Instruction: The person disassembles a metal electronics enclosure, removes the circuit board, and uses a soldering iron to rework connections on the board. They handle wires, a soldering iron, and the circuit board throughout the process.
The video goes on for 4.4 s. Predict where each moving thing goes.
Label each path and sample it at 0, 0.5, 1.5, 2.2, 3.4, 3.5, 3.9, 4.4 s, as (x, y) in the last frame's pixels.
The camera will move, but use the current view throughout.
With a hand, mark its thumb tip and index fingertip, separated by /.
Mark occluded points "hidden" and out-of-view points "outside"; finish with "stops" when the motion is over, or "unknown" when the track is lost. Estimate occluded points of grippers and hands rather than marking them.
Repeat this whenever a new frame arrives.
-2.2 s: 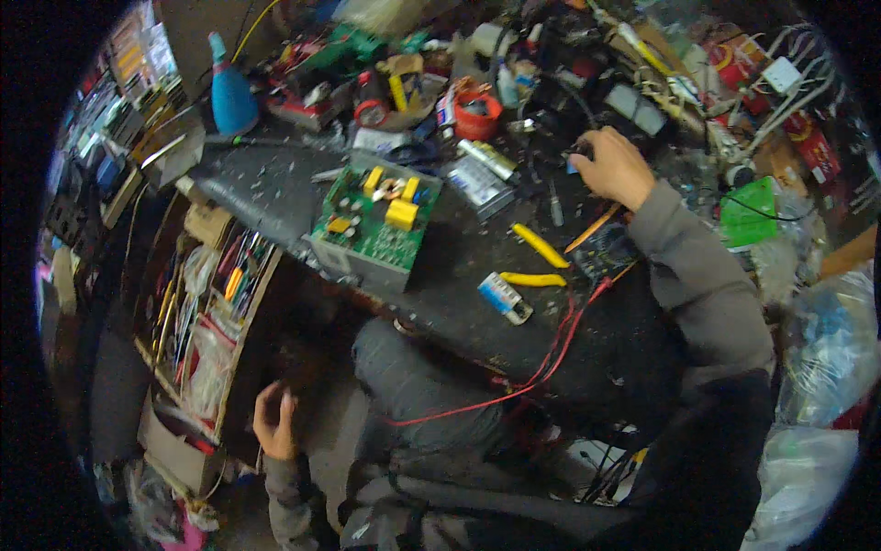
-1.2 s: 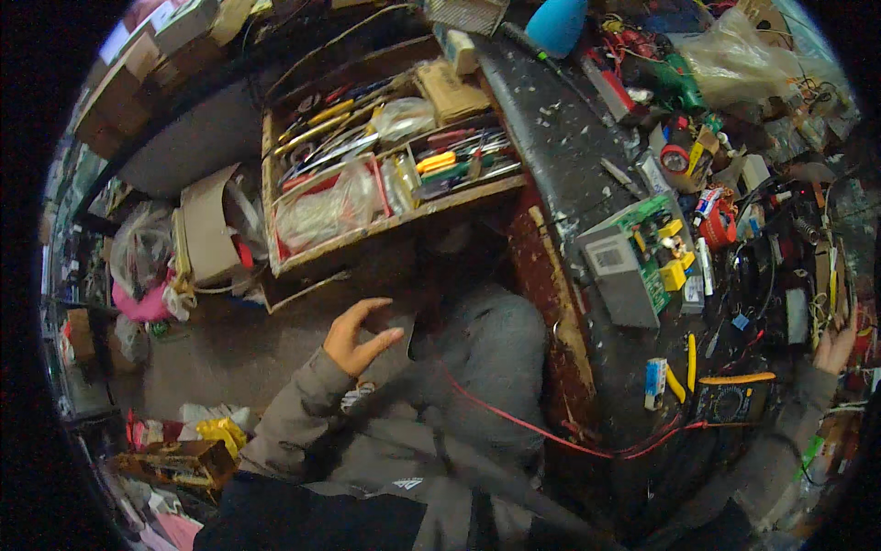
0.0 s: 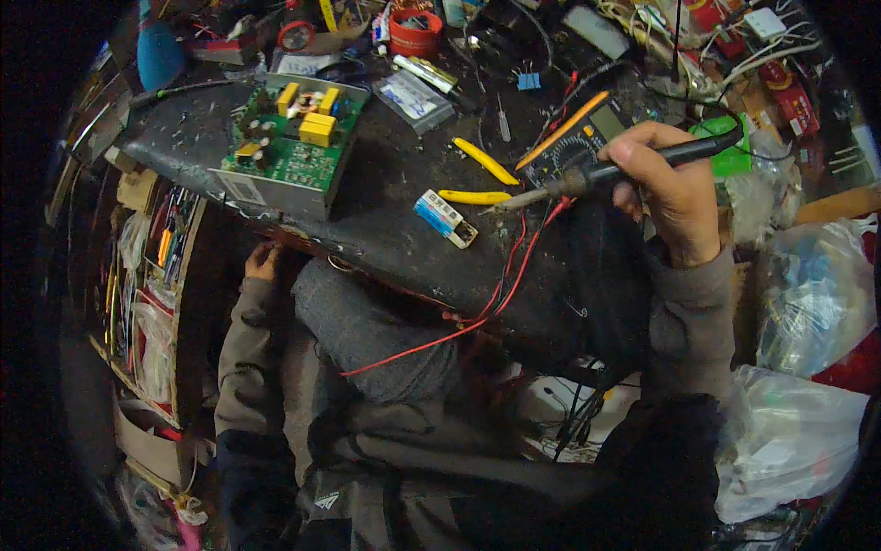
black-handled soldering iron: (606, 171) (576, 191) (647, 104) (594, 254) (429, 41) (473, 45) (537, 49) (506, 97)
thin solder wire: hidden (263, 281) (156, 493) (471, 353) (239, 254) (195, 237) (214, 185) (268, 168)
left hand: (278, 246)/(280, 246) (276, 319)/(270, 321) (173, 500)/(152, 432) (479, 365)/(428, 378) (226, 276)/(216, 266) (184, 255)/(180, 255) (196, 195)/(202, 205) (241, 182)/(224, 186)
right hand: (617, 141)/(607, 152) (559, 190)/(555, 189) (729, 120)/(617, 52) (441, 402)/(583, 385) (502, 120)/(456, 109) (616, 31)/(488, 64) (639, 29)/(539, 29) (532, 68)/(522, 72)

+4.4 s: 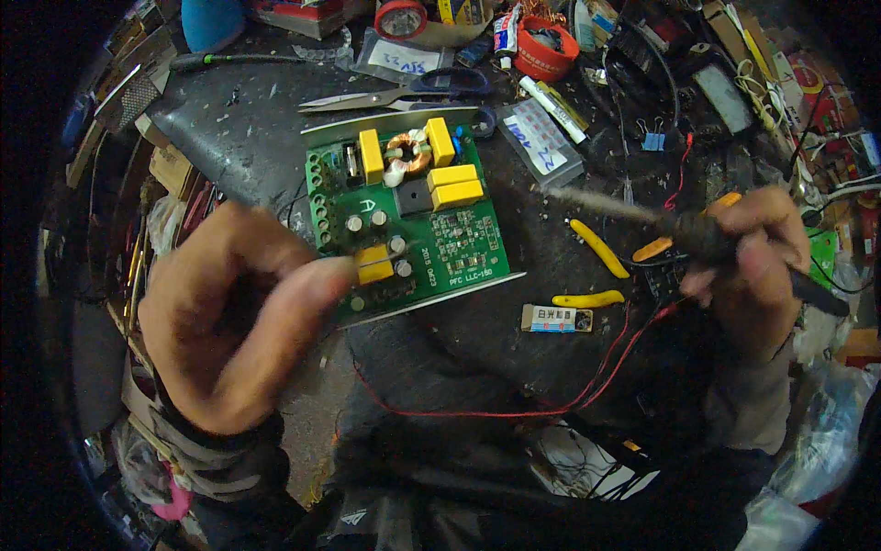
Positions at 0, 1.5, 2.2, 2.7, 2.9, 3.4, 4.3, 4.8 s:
black-handled soldering iron: (695, 238) (611, 282) (608, 280) (600, 302) (605, 296) (603, 295) (611, 295) (602, 303)
thin solder wire: (372, 262) (441, 237) (445, 238) (445, 240) (445, 239) (445, 239) (277, 345) (287, 351)
left hand: (328, 282)/(296, 276) (406, 263)/(387, 250) (409, 261)/(388, 252) (414, 264)/(389, 256) (413, 260)/(389, 256) (413, 262)/(388, 254) (262, 350)/(248, 353) (274, 354)/(258, 357)
right hand: (745, 234)/(713, 205) (621, 331)/(625, 278) (619, 329)/(621, 274) (606, 356)/(605, 307) (610, 359)/(608, 297) (606, 351)/(609, 295) (623, 353)/(623, 307) (603, 361)/(602, 313)

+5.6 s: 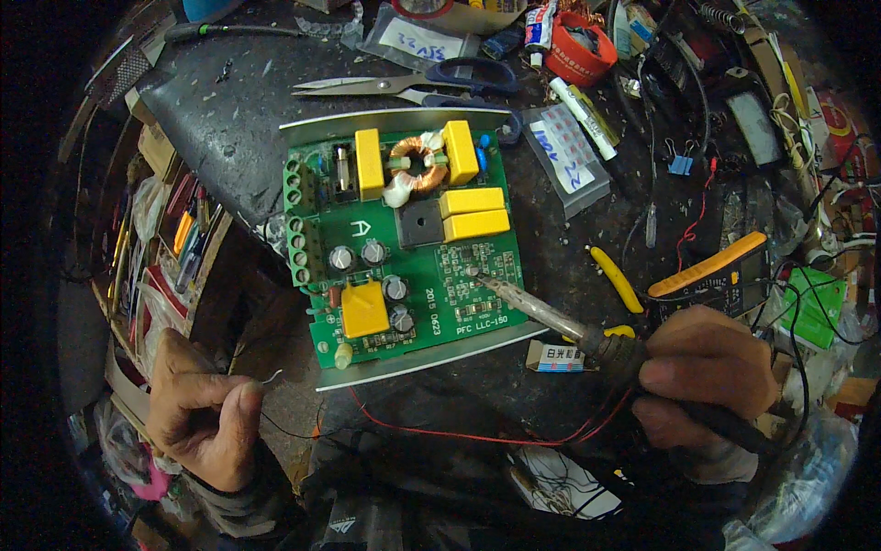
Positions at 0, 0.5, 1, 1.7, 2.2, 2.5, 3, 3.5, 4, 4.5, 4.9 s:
black-handled soldering iron: (625, 360) (738, 352) (696, 395) (687, 392) (684, 398) (738, 365) (652, 351) (638, 357) (635, 361) (629, 367) (628, 369)
thin solder wire: (268, 380) (203, 379) (228, 401) (311, 371) (249, 353) (367, 309) (444, 285) (438, 292) (437, 299) stops
left hand: (249, 383)/(233, 383) (175, 381)/(186, 388) (205, 411)/(209, 419) (263, 382)/(252, 386) (220, 371)/(224, 366) (289, 351)/(284, 325) (379, 317)/(369, 291) (389, 330)/(378, 301) (389, 332)/(378, 303) stops
right hand: (619, 420)/(637, 377) (772, 383)/(776, 339) (670, 405)/(674, 387) (686, 403)/(695, 384) (661, 410)/(671, 391) (754, 402)/(777, 356) (639, 393)/(681, 360) (620, 406)/(652, 365) (614, 405)/(657, 367) (616, 407)/(645, 384) (617, 412)/(648, 380)

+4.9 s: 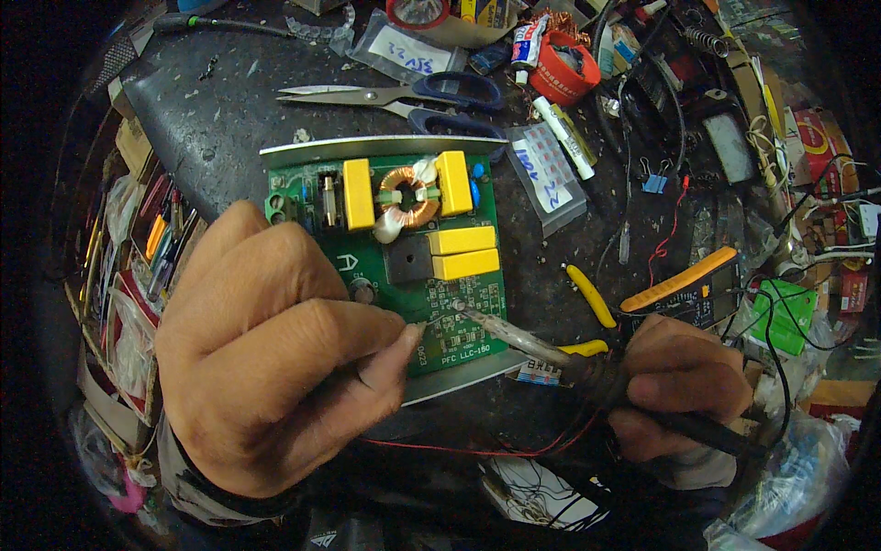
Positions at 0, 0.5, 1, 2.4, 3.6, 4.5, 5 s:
black-handled soldering iron: (608, 383) (607, 385) (594, 392) (650, 372) (624, 379) stops
thin solder wire: (429, 322) (430, 320) (427, 315) (427, 350) (422, 351) (424, 351) (424, 360)
green circuit board in metal tray: (395, 267) (395, 267) (395, 267) (376, 301) stops
left hand: (379, 351)/(371, 328) (379, 349)/(371, 326) (375, 344)/(362, 321) (379, 372)/(369, 359) (382, 375)/(368, 364) (384, 377)/(370, 364) (389, 373)/(355, 364)
right hand: (598, 423)/(629, 393) (594, 427)/(623, 399) (585, 444)/(607, 416) (656, 424)/(693, 373) (614, 420)/(639, 390) (625, 417)/(645, 388) (626, 423)/(641, 391)

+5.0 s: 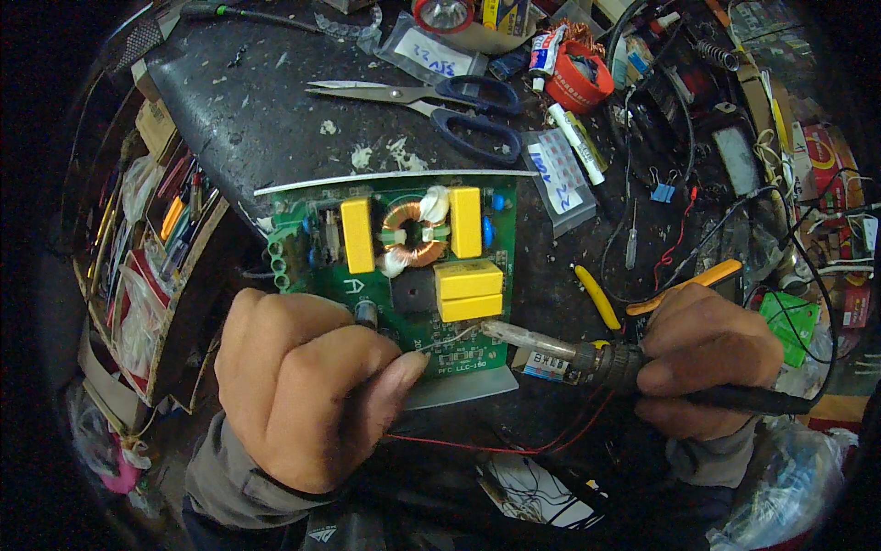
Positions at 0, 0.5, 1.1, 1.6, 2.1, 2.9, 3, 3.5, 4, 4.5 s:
black-handled soldering iron: (628, 368) (629, 368) (629, 369) (632, 367) (628, 370) (671, 401) (669, 402) (720, 390) (647, 370) (634, 368)
thin solder wire: (440, 343) (426, 354) (430, 354) (433, 354) (430, 354) (345, 305) (343, 303) (410, 328) (429, 339) (431, 344)
green circuit board in metal tray: (398, 289) (395, 292) (394, 293) (396, 292) (395, 292) (387, 275) (385, 273) (395, 285) stops
left hand: (404, 356)/(375, 341) (408, 373)/(368, 360) (411, 378)/(370, 367) (412, 378)/(375, 369) (412, 377)/(375, 364) (315, 331)/(291, 307) (312, 328)/(289, 307) (366, 338)/(344, 336) (398, 358)/(369, 351) (408, 363)/(374, 352)
right hand: (630, 414)/(645, 379) (620, 409)/(642, 379) (623, 417)/(642, 380) (626, 413)/(648, 379) (633, 424)/(650, 384) (651, 410)/(658, 392) (646, 411)/(652, 393) (721, 432)/(756, 388) (633, 414)/(662, 372) (626, 408)/(646, 366)

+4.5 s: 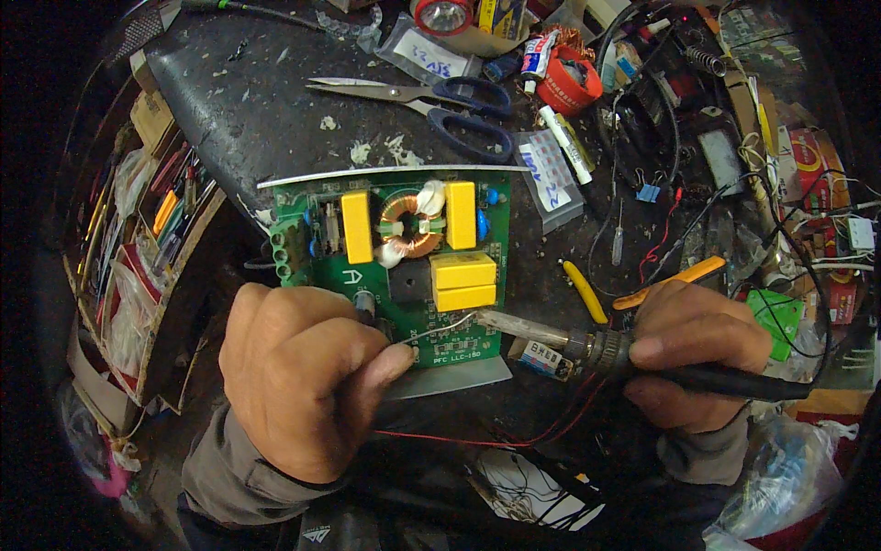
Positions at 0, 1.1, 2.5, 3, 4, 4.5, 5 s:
black-handled soldering iron: (624, 353) (623, 353) (633, 335) (622, 335) (615, 329) stops
thin solder wire: (429, 332) (431, 331) (495, 199) (469, 185) (482, 205) stops
green circuit board in metal tray: (395, 280) (397, 279) (430, 262) (423, 276) (418, 267) stops
left hand: (406, 352)/(375, 339) (406, 352)/(375, 336) (486, 236)/(514, 184) (479, 270)/(502, 208) (452, 243)/(472, 190) (441, 243)/(461, 193) (435, 240)/(455, 193)
right hand: (616, 392)/(635, 349) (614, 392)/(637, 351) (627, 390)/(649, 327) (622, 385)/(643, 327) (615, 385)/(635, 327) stops

